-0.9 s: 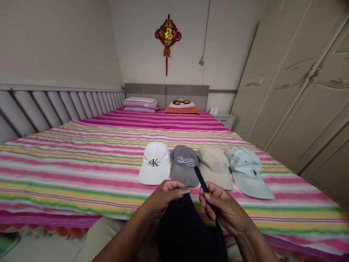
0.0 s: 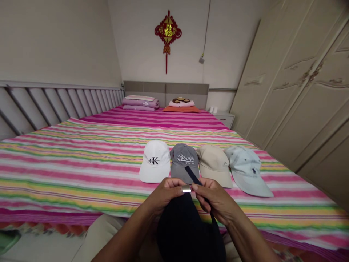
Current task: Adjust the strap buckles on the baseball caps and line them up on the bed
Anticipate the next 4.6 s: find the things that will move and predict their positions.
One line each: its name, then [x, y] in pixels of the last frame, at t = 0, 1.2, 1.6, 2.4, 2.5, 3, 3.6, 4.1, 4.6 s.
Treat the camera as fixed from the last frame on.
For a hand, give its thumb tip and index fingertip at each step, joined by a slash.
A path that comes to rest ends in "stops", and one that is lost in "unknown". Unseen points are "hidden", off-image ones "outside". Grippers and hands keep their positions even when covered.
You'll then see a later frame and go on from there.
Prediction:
dark navy baseball cap: [188, 231] [190, 229] [185, 226] [187, 234] [187, 234] [187, 234] [187, 236] [187, 240] [187, 244]
left hand: [187, 189]/[187, 191] [187, 188]/[184, 183] [171, 180]/[171, 178] [181, 187]/[181, 184] [181, 187]/[181, 183] [181, 188]/[182, 185] [182, 191]/[182, 186] [182, 195]/[182, 190] [183, 198]/[183, 192]
right hand: [192, 182]/[194, 191] [195, 176]/[196, 186] [216, 172]/[211, 168] [195, 190]/[197, 196] [194, 192]/[195, 196] [192, 191]/[193, 197] [189, 190]/[192, 198] [185, 192]/[189, 200] [186, 196]/[190, 204]

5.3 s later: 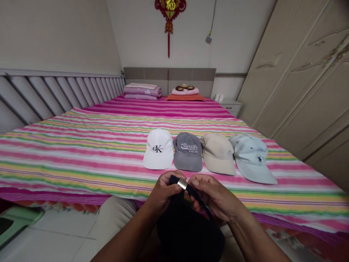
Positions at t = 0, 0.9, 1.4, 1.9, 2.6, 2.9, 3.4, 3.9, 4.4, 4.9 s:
dark navy baseball cap: [188, 228] [189, 228] [188, 227] [188, 228] [186, 227] [183, 225] [187, 220] [185, 215] [185, 217] [191, 208]
left hand: [182, 187]/[183, 181] [185, 189]/[184, 183] [180, 178]/[184, 180] [184, 188]/[183, 180] [182, 187]/[182, 189] [176, 183]/[176, 186] [173, 177]/[173, 182] [168, 182]/[172, 177] [168, 181]/[172, 177] [164, 188]/[171, 187]
right hand: [190, 181]/[192, 189] [189, 183]/[192, 189] [187, 182]/[191, 188] [188, 183]/[190, 188] [187, 181]/[189, 189] [199, 188]/[196, 200] [208, 182]/[205, 187] [208, 180]/[201, 179] [214, 204]/[204, 199] [218, 182]/[211, 178]

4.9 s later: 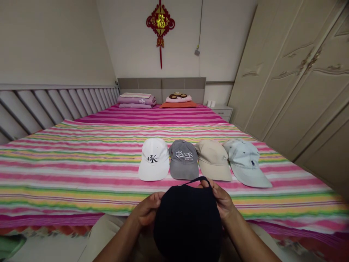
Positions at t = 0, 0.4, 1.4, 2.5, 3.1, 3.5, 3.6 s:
dark navy baseball cap: [188, 222] [186, 220] [191, 228] [186, 226] [168, 220] [144, 222] [142, 222]
left hand: [160, 202]/[167, 200] [162, 200]/[167, 191] [165, 207]/[170, 199] [161, 206]/[164, 199] [147, 199]/[148, 192] [124, 207]/[128, 199] [123, 207]/[127, 199]
right hand: [213, 192]/[207, 188] [207, 193]/[202, 187] [213, 195]/[201, 201] [205, 192]/[196, 195] [194, 178]/[181, 188] [173, 203]/[165, 205] [171, 203]/[164, 203]

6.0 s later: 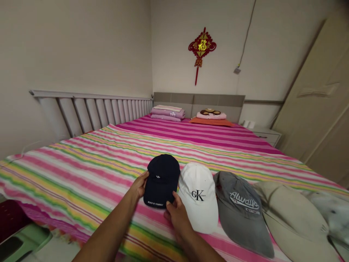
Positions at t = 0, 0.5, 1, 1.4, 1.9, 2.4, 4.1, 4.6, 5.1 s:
dark navy baseball cap: [161, 180] [160, 186] [161, 187] stops
left hand: [152, 173]/[153, 170] [152, 178]/[153, 177] unknown
right hand: [165, 200]/[171, 191] [165, 209]/[171, 198] [187, 231]/[185, 236] [208, 224]/[207, 230] [208, 226]/[206, 224] [208, 228]/[204, 226] unknown

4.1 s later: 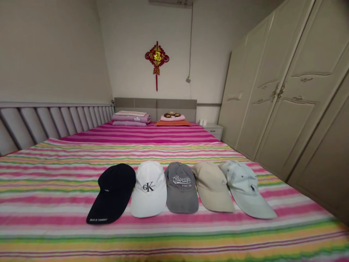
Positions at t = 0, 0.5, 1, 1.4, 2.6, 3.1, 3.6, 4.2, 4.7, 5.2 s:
dark navy baseball cap: [113, 192] [113, 192] [113, 192] [113, 192] [113, 192] [114, 197] [172, 243] outside outside outside

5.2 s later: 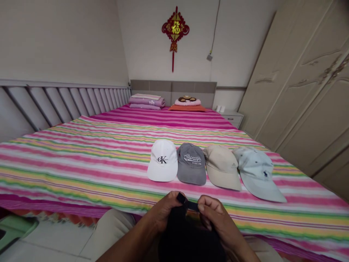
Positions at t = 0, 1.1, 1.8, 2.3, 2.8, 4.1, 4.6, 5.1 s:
dark navy baseball cap: [190, 234] [186, 221] [130, 181] [129, 157] [128, 161] stops
white CK baseball cap: [163, 160] [163, 160] [163, 160] [163, 160] [163, 160] [185, 199] [186, 228] [186, 239]
left hand: [184, 205]/[183, 203] [162, 222]/[167, 216] [110, 199]/[110, 184] [117, 165]/[117, 162] [111, 167]/[111, 167] [160, 207]/[163, 199] [167, 195]/[167, 193] [176, 204]/[176, 205]
right hand: [198, 201]/[202, 212] [200, 198]/[201, 197] [198, 196]/[196, 196] [194, 198]/[195, 199] [194, 199]/[194, 201] [208, 191]/[200, 180] [213, 206]/[202, 203] [200, 211]/[197, 216]

